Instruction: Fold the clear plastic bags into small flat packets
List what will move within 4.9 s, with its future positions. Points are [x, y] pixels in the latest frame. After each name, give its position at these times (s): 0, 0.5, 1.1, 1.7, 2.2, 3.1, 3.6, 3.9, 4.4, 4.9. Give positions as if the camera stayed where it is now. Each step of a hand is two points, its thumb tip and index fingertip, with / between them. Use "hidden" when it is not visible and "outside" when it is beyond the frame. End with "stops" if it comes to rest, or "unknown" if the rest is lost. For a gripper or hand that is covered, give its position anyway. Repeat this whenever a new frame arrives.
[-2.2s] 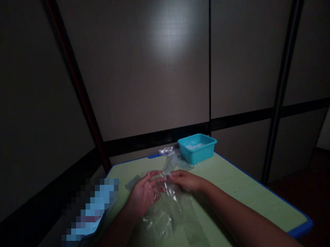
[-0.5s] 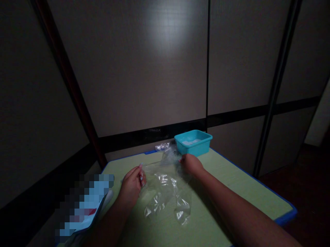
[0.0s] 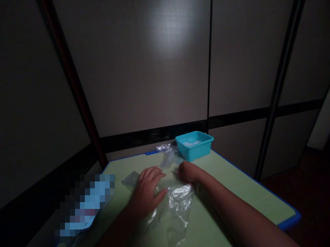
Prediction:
clear plastic bag: [170, 199] [170, 205] [169, 207] [166, 207] [165, 202] [163, 204] [162, 204] [162, 204] [160, 208] [171, 203]
left hand: [167, 190]/[168, 177] [171, 215]/[167, 182] [181, 213]/[176, 178] [167, 188]/[163, 175] [159, 191]/[153, 191] [146, 182]/[146, 175] [148, 178]/[143, 167] [144, 182]/[141, 169] [140, 180]/[138, 166] [171, 201]/[164, 174]
right hand: [180, 173]/[182, 178] [166, 178]/[163, 167] [167, 211]/[158, 180] [174, 222]/[161, 178] unknown

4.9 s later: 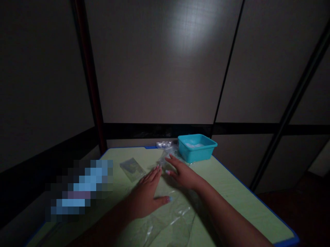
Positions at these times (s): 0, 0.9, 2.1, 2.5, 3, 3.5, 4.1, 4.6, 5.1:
left hand: [165, 198]/[162, 170] [141, 173]/[140, 172] [146, 159]/[150, 162] [158, 171]/[158, 179] [158, 173]/[157, 178] [158, 175]/[159, 179] [163, 186]/[164, 179] [159, 209]/[163, 171] outside/[169, 222]
right hand: [167, 174]/[165, 158] [175, 174]/[175, 169] [173, 166]/[176, 168] [172, 170]/[174, 170] [172, 174]/[174, 172] [171, 175]/[175, 173] [177, 174]/[179, 173] [175, 165]/[179, 165] [173, 168]/[177, 169]

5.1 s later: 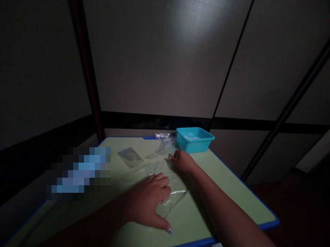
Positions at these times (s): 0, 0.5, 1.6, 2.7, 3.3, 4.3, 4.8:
left hand: [171, 235]/[165, 204] [173, 228]/[166, 203] [165, 181]/[158, 183] [159, 171]/[154, 172] [147, 151]/[150, 159] [152, 156]/[152, 158] [138, 147]/[144, 147]
right hand: [171, 158]/[175, 159] [170, 158]/[174, 161] [164, 159]/[167, 168] [167, 176]/[172, 174] [161, 173]/[160, 178] [170, 154]/[170, 158] [158, 176]/[155, 160]

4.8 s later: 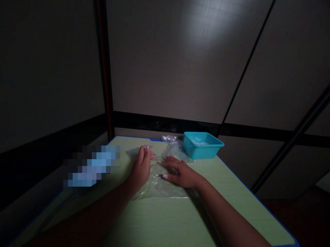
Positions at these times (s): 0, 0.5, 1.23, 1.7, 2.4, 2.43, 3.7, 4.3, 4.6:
clear plastic bag: [163, 183] [159, 188] [159, 191] [163, 191] [165, 194] [165, 194] [166, 178] stops
left hand: [148, 148]/[153, 149] [145, 147]/[151, 149] [155, 154]/[156, 162] [166, 185]/[163, 168] [165, 192]/[162, 167] [164, 191]/[162, 167] [156, 165]/[154, 165] [158, 159]/[155, 162] [159, 163]/[159, 160]
right hand: [165, 179]/[162, 163] [163, 198]/[157, 169] [165, 178]/[162, 166] [174, 168]/[177, 166] [172, 177]/[172, 169] [172, 177]/[172, 169] [181, 159]/[181, 161] [181, 160]/[179, 160] [181, 162]/[179, 163]

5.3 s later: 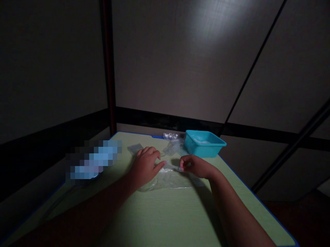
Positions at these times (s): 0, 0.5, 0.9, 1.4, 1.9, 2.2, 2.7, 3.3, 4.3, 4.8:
clear plastic bag: [168, 178] [170, 181] [169, 180] [168, 178] [169, 179] [169, 178] [168, 179] [169, 179] [162, 177] [163, 177]
left hand: [164, 163]/[161, 160] [166, 188]/[168, 164] [166, 181]/[168, 159] [164, 164]/[161, 164] [166, 167]/[158, 173] [165, 164]/[162, 166] [165, 169]/[159, 172] [165, 170]/[158, 174] [153, 147]/[157, 152] [155, 167]/[159, 164]
right hand: [184, 171]/[182, 171] [187, 181]/[183, 181] [186, 182]/[183, 182] [185, 184]/[183, 184] [185, 187]/[183, 185] [185, 186]/[183, 185] [184, 186]/[182, 184] [172, 168]/[175, 167] [165, 170]/[164, 158] [168, 164]/[166, 155]

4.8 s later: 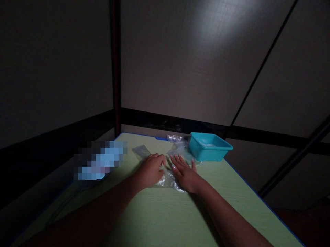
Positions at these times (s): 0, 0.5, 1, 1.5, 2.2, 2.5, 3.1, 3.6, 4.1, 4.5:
clear plastic bag: [168, 180] [164, 180] [166, 179] [168, 181] [168, 181] [167, 178] [167, 175] [171, 176] [179, 180] [180, 182]
left hand: [160, 170]/[164, 167] [151, 165]/[157, 165] [164, 163]/[165, 163] [168, 165]/[166, 168] [166, 168]/[166, 173] [164, 164]/[162, 168] [157, 152]/[154, 158] [157, 153]/[152, 154] [172, 181]/[179, 167] [172, 186]/[178, 172]
right hand: [174, 167]/[171, 157] [170, 171]/[168, 159] [172, 168]/[169, 166] [173, 173]/[172, 172] [172, 168]/[171, 170] [172, 169]/[173, 173] [176, 168]/[178, 172] [176, 168]/[178, 173] [180, 167]/[182, 171] [189, 176]/[192, 176]

